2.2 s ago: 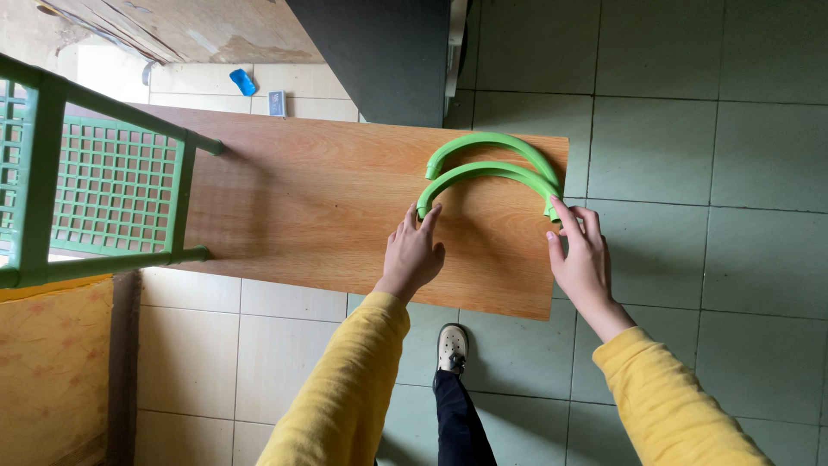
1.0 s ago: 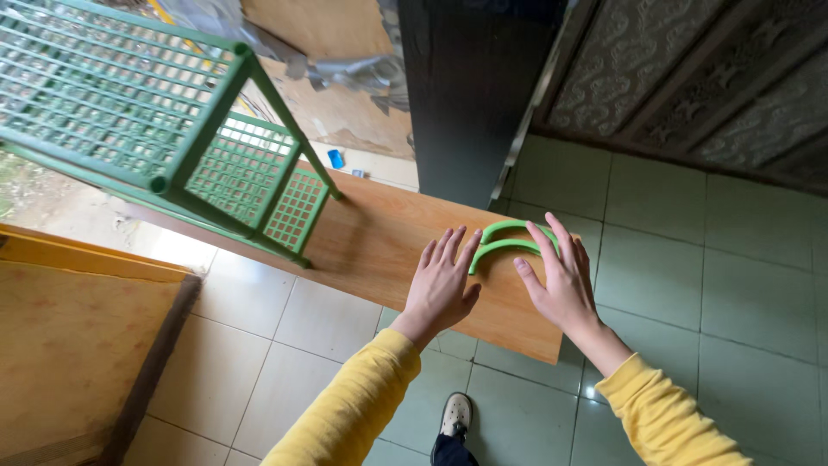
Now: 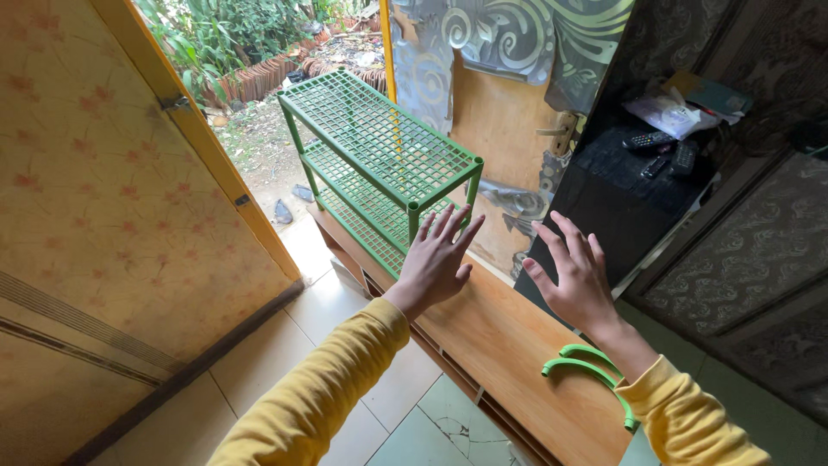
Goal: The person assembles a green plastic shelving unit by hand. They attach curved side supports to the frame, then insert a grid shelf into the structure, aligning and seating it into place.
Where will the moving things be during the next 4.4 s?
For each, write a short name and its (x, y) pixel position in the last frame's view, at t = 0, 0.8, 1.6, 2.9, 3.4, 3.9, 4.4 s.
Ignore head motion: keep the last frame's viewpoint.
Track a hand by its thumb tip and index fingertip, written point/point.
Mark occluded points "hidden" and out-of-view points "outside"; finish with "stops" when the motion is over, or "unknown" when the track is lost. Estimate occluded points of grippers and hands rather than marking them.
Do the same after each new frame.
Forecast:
left hand: (468, 268)/(480, 213) (412, 230)/(416, 185) (419, 208)/(434, 203) (418, 221)/(432, 209) (412, 214)/(424, 207) (412, 208)/(423, 201) (416, 209)/(430, 196)
right hand: (527, 262)/(539, 224) (453, 238)/(456, 205) (436, 215)/(438, 186) (403, 211)/(412, 172) stops

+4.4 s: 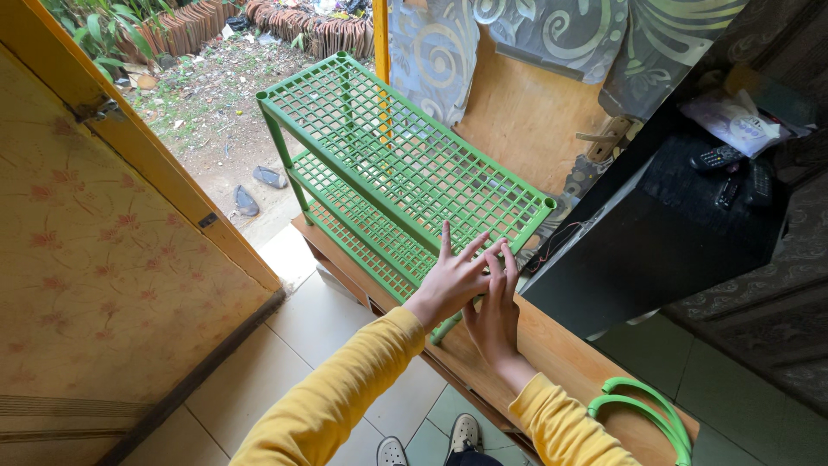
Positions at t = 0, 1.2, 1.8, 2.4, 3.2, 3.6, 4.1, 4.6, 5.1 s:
left hand: (481, 283)/(504, 270) (522, 252)/(544, 213) (538, 234)/(558, 194) (535, 223)/(540, 191) (536, 216)/(536, 193) (537, 217)/(534, 191) (539, 213)/(535, 189) (539, 229)/(542, 195) (542, 219)/(546, 189)
right hand: (466, 293)/(490, 252) (559, 275)/(587, 230) (540, 229)/(568, 187) (527, 219)/(538, 188) (523, 219)/(532, 188) (521, 219)/(532, 189) (517, 222)/(528, 192) stops

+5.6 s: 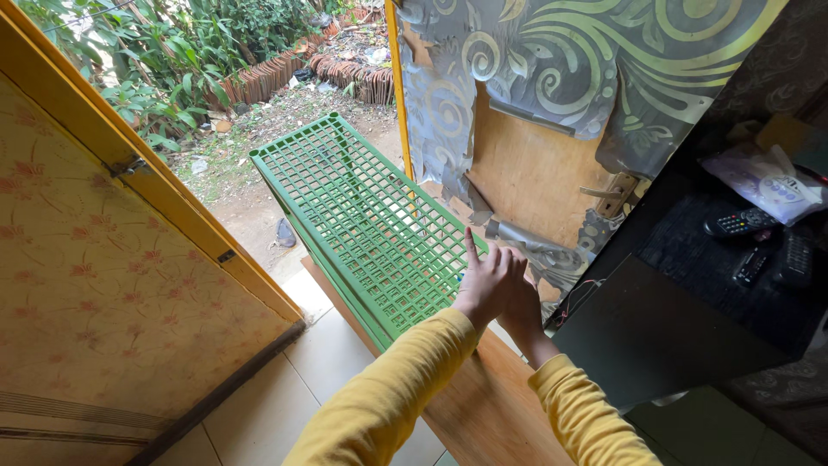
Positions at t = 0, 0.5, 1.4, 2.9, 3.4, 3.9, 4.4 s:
left hand: (511, 273)/(509, 251) (497, 301)/(509, 270) (502, 308)/(495, 263) (302, 216)/(295, 176) (300, 172)/(295, 139) (305, 140)/(301, 113) (306, 107)/(309, 88)
right hand: (490, 284)/(504, 258) (502, 291)/(504, 276) (523, 271)/(515, 248) (312, 181)/(320, 161) (329, 141)/(335, 122) (347, 133)/(354, 116) (342, 111)/(351, 109)

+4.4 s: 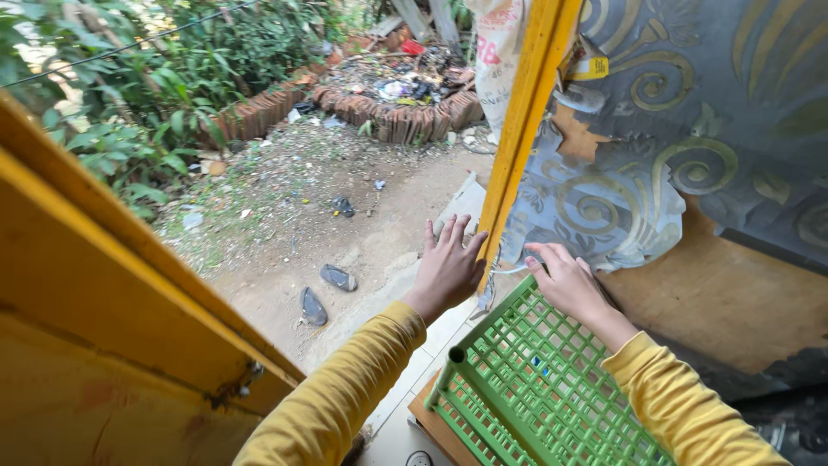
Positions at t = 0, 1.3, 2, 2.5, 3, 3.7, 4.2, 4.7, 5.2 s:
left hand: (482, 263)/(482, 231) (505, 282)/(517, 256) (501, 280)/(518, 254) (503, 283)/(516, 259) (506, 288)/(518, 258) (507, 290)/(516, 263) (510, 287)/(514, 260) (511, 286)/(512, 256) (506, 283)/(506, 259)
right hand: (531, 261)/(530, 248) (511, 257)/(515, 258) (507, 262)/(509, 264) (508, 262)/(513, 273) (512, 265)/(517, 280) (512, 267)/(519, 282) (511, 267)/(515, 264) (513, 269)/(518, 259) (516, 265)/(522, 258)

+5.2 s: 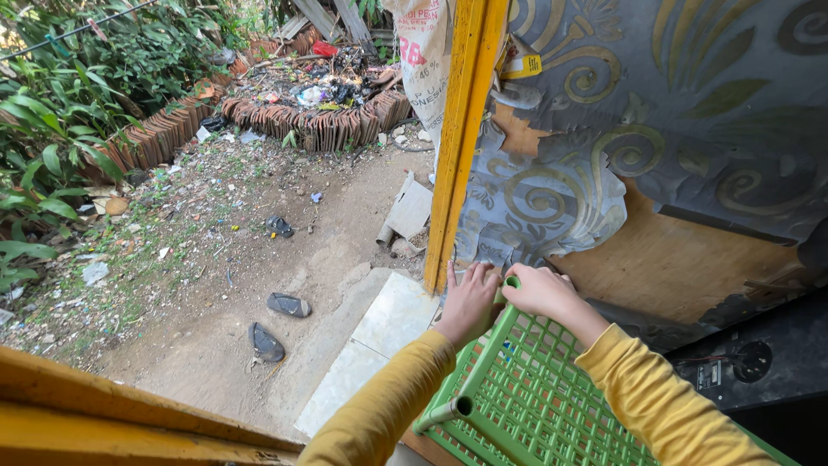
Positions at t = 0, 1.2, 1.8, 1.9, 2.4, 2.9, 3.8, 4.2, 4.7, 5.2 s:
green plastic grid shelf: (582, 404) (665, 442) (661, 441) (655, 443) (663, 461) outside outside outside outside outside
left hand: (500, 308)/(497, 282) (482, 427)/(471, 394) (493, 407)/(474, 367) (493, 404)/(476, 370) (495, 409)/(484, 373) (494, 415)/(485, 381) (538, 453)/(548, 410) outside outside outside
right hand: (510, 288)/(511, 278) (487, 408)/(480, 380) (497, 399)/(485, 371) (497, 395)/(484, 369) (501, 395)/(485, 370) (508, 399)/(486, 368) (562, 451)/(555, 395) outside/(625, 465) outside outside

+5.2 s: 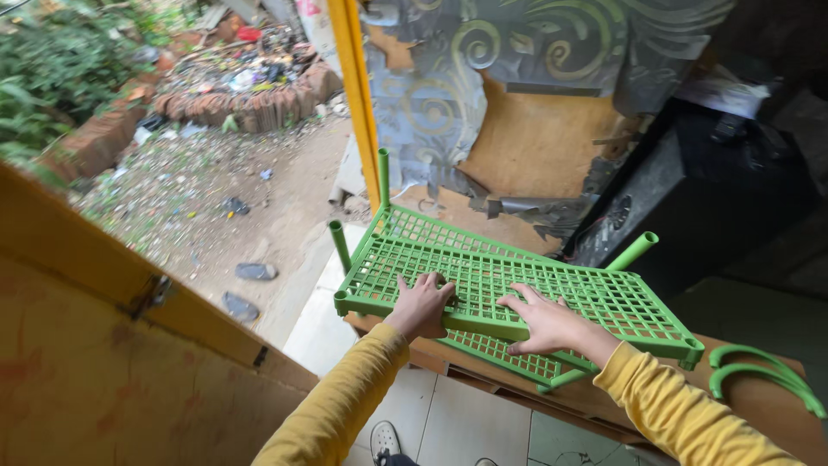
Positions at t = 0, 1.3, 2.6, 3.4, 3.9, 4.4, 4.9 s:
green plastic grid shelf: (515, 295) (516, 365) outside (740, 422) (652, 380) (629, 365) (627, 358)
left hand: (442, 335)/(451, 291) outside/(464, 432) outside outside/(782, 463) outside/(681, 412) (661, 450)/(651, 402) (649, 445)/(636, 399)
right hand: (513, 356)/(501, 303) (552, 404)/(519, 390) outside outside outside/(690, 431) (672, 460)/(661, 419) (671, 462)/(661, 420)

